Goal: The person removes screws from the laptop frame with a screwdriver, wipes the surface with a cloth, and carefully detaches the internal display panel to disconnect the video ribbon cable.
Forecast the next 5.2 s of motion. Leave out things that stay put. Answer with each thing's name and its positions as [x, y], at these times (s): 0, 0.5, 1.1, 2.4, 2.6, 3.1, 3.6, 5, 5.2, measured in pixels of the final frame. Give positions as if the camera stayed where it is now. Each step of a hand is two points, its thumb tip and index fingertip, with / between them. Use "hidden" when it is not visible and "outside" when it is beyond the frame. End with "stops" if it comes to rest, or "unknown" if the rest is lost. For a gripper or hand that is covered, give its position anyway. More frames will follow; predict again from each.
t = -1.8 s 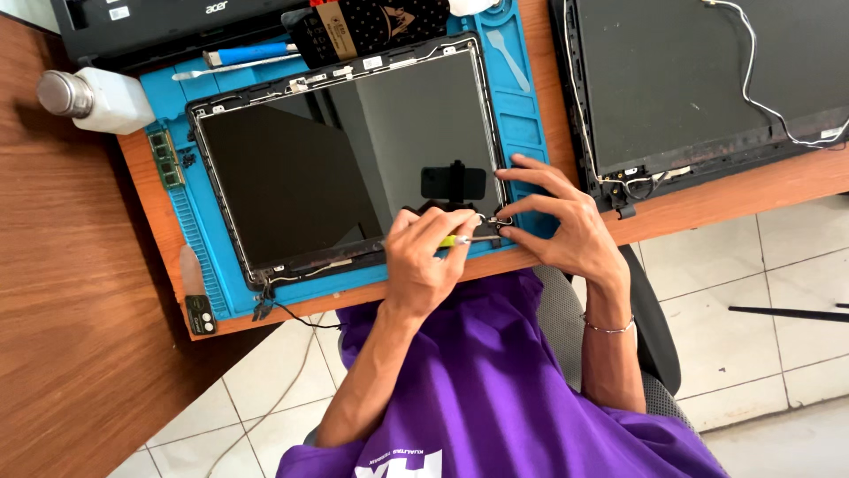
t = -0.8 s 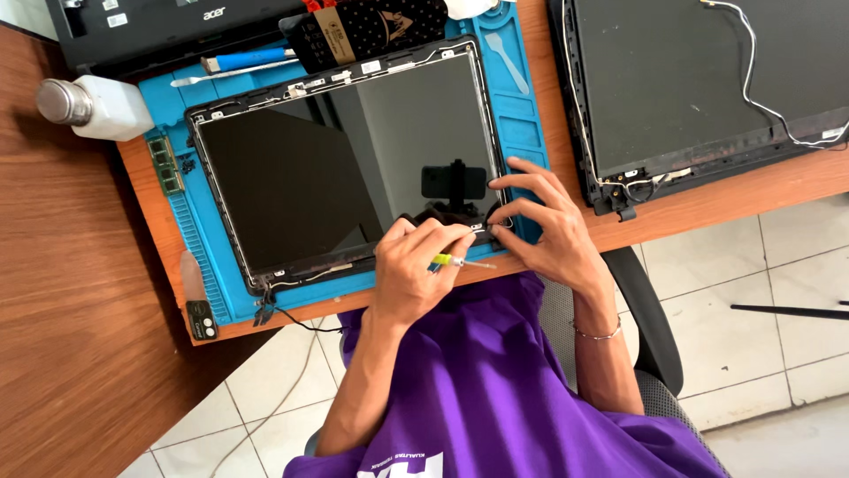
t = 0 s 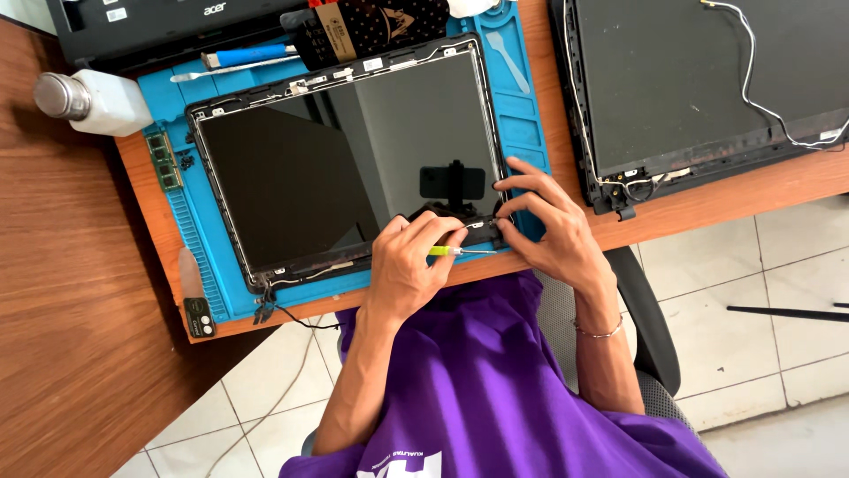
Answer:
yellow-green screwdriver: [454, 251] [441, 258] [424, 249] [359, 248] [363, 234] [463, 164] [446, 153] [400, 160] [390, 154]
thin white antenna cable: [503, 197] [503, 198] [500, 212] [475, 183] [474, 178] [484, 149] [480, 137] [456, 122] [450, 117]
left hand: [463, 233]/[458, 231] [456, 240]/[450, 239] [440, 221]/[434, 224] [383, 230]/[377, 239] [390, 219]/[384, 223] [482, 161]/[468, 163] [468, 141]/[459, 146] [426, 145]/[421, 151] [417, 143]/[410, 148]
right hand: [501, 223]/[505, 217] [501, 228]/[506, 214] [501, 222]/[507, 204] [490, 168]/[495, 146] [489, 161]/[494, 144] [491, 157]/[496, 143] [489, 156]/[497, 139] [481, 129]/[489, 96] [477, 118]/[488, 90]

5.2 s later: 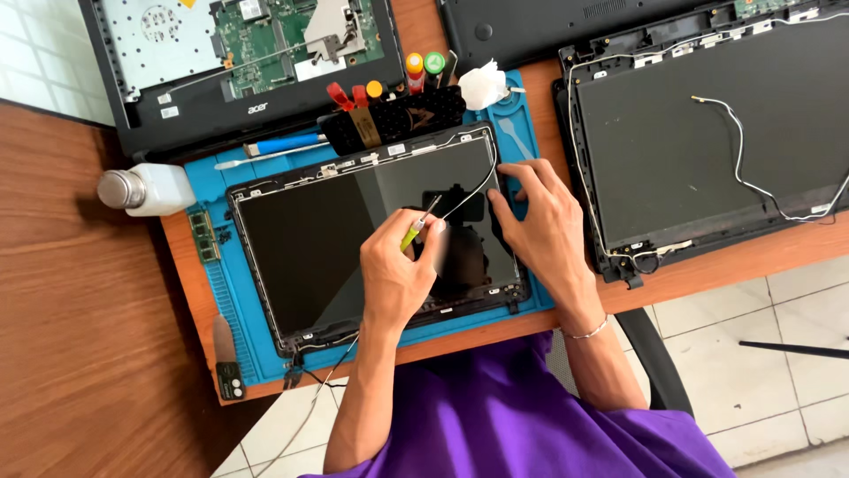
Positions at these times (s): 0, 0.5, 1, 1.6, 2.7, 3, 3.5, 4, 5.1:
yellow-green screwdriver: [415, 230] [431, 245] [411, 192] [417, 188] [412, 192] [411, 192] [408, 194] [386, 194] [243, 281]
thin white antenna cable: [470, 197] [471, 194] [465, 186] [475, 179] [524, 188] [515, 200] [524, 196] [546, 201] [513, 192]
left hand: [440, 220]/[432, 223] [457, 243]/[447, 241] [430, 185]/[426, 191] [433, 183]/[429, 188] [431, 186]/[426, 189] [430, 186]/[425, 189] [429, 182]/[423, 189] [404, 184]/[405, 189] [253, 272]/[240, 275]
right hand: [493, 193]/[503, 170] [483, 168]/[488, 153] [488, 163]/[488, 151] [481, 160]/[483, 146] [498, 140]/[507, 142] [487, 150]/[495, 146] [486, 142]/[493, 138] [492, 163]/[498, 158] [474, 154]/[478, 133]

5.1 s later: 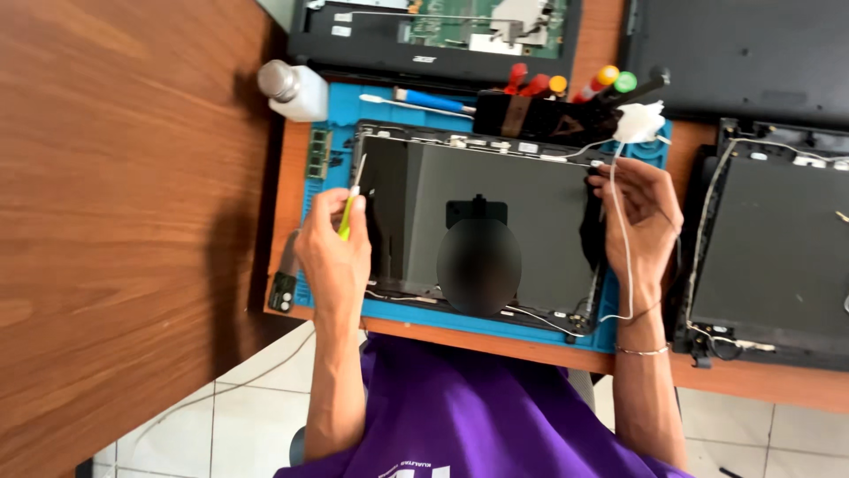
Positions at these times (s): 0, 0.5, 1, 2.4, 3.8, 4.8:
yellow-green screwdriver: [352, 203] [330, 227] [326, 240] stops
thin white antenna cable: [625, 232] [625, 234] [657, 239] [645, 244] [623, 207] [613, 207]
left hand: [359, 199]/[345, 196] [336, 220]/[327, 217] [452, 183]/[448, 168] [535, 162]/[534, 155] [470, 163]/[475, 154] [453, 148]/[463, 145]
right hand: [605, 182]/[618, 164] [604, 180]/[623, 158] [628, 178]/[625, 170] [623, 184]/[621, 175] [517, 174]/[526, 162] [516, 166]/[525, 163]

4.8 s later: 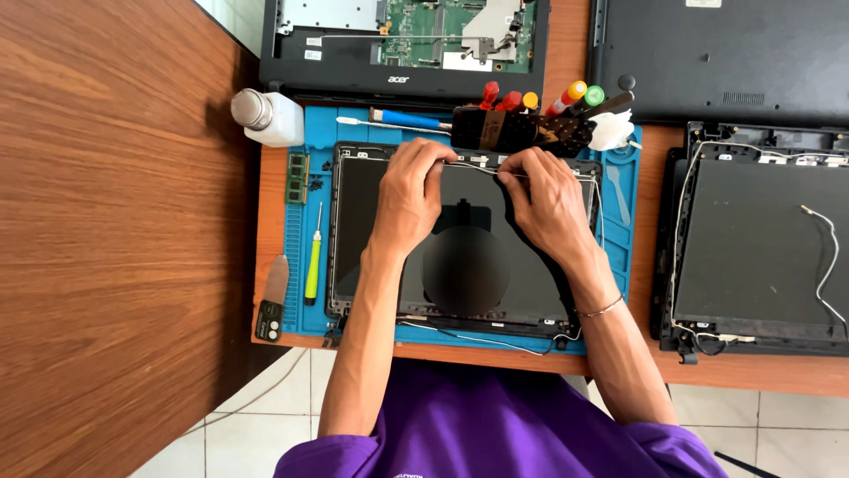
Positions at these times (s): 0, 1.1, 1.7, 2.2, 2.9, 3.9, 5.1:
left hand: [440, 161]/[449, 157] [460, 163]/[462, 156] [459, 154]/[460, 147] [466, 147]/[463, 138] [432, 170]/[453, 158] [415, 191]/[415, 186] [415, 196]/[414, 186]
right hand: [503, 175]/[511, 171] [503, 174]/[512, 168] [501, 174]/[507, 169] [504, 169]/[509, 163] [498, 186]/[505, 177] [465, 173]/[473, 172] [449, 157]/[459, 154]

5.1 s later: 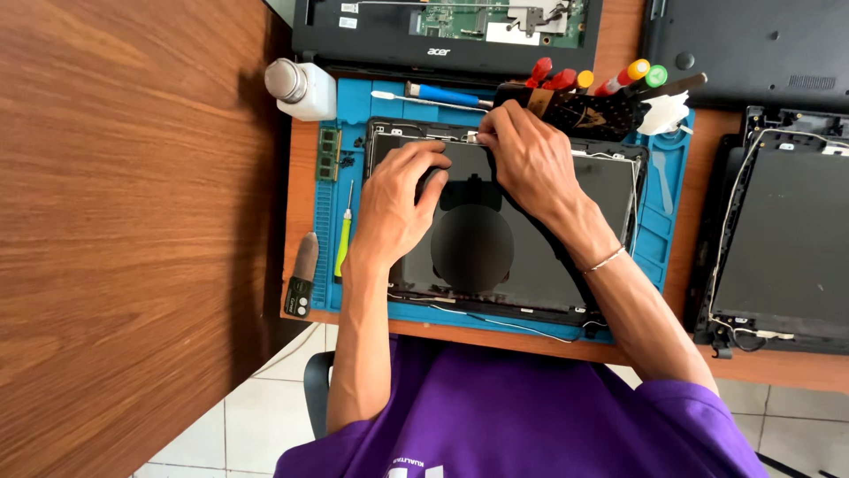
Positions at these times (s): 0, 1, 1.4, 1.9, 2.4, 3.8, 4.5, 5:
yellow-green screwdriver: [344, 238] [344, 238] [344, 238] [344, 238] [344, 238] [335, 244] [350, 212] [337, 204]
thin white antenna cable: [635, 206] [636, 208] [638, 209] [632, 208] [631, 230] stops
left hand: [444, 175]/[443, 164] [445, 178]/[442, 165] [430, 149]/[435, 132] [355, 162]/[365, 146] [350, 246]/[347, 231] [339, 274]/[327, 259] [342, 236]/[339, 231] [333, 230]/[337, 222]
right hand: [481, 135]/[492, 132] [487, 140]/[492, 135] [488, 146]/[493, 141] [489, 153]/[491, 145] [489, 195]/[484, 172] [463, 301]/[461, 287] [612, 248]/[644, 218] [617, 237]/[651, 213]

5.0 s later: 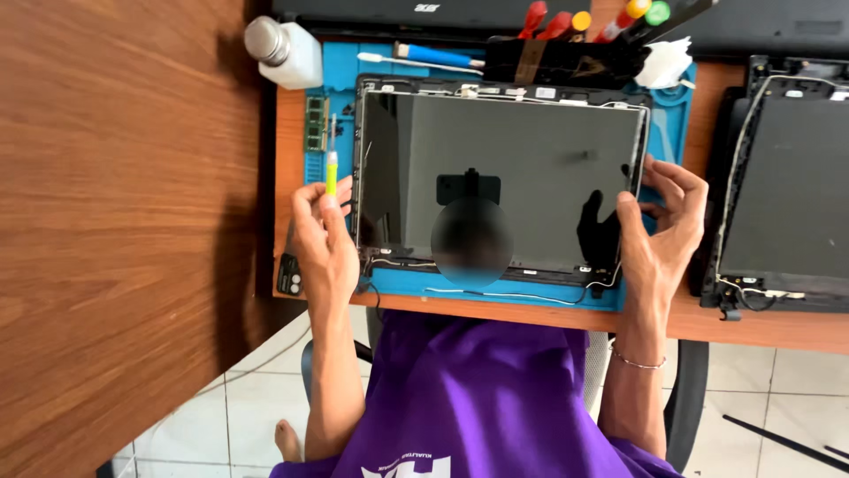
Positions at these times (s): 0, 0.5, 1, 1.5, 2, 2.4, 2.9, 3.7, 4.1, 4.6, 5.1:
yellow-green screwdriver: [332, 170] [314, 250] [295, 275] [314, 262] hidden hidden hidden hidden hidden hidden hidden
left hand: [328, 194]/[332, 188] [319, 246]/[317, 234] [318, 266]/[310, 269] [325, 263]/[318, 265] [340, 266]/[347, 260] [353, 262]/[358, 256] [363, 257]/[364, 250] [359, 250]/[352, 247] [347, 248]/[342, 254] [354, 258]/[356, 250] [360, 239]/[352, 244]
right hand: [623, 195]/[659, 168] [457, 240]/[449, 208] [395, 265]/[384, 246] [400, 262]/[385, 241] [403, 261]/[388, 239] [405, 258]/[396, 241] [407, 259]/[395, 235] [410, 260]/[384, 242] [410, 263]/[380, 248] [404, 261]/[392, 252] [400, 261]/[389, 250]

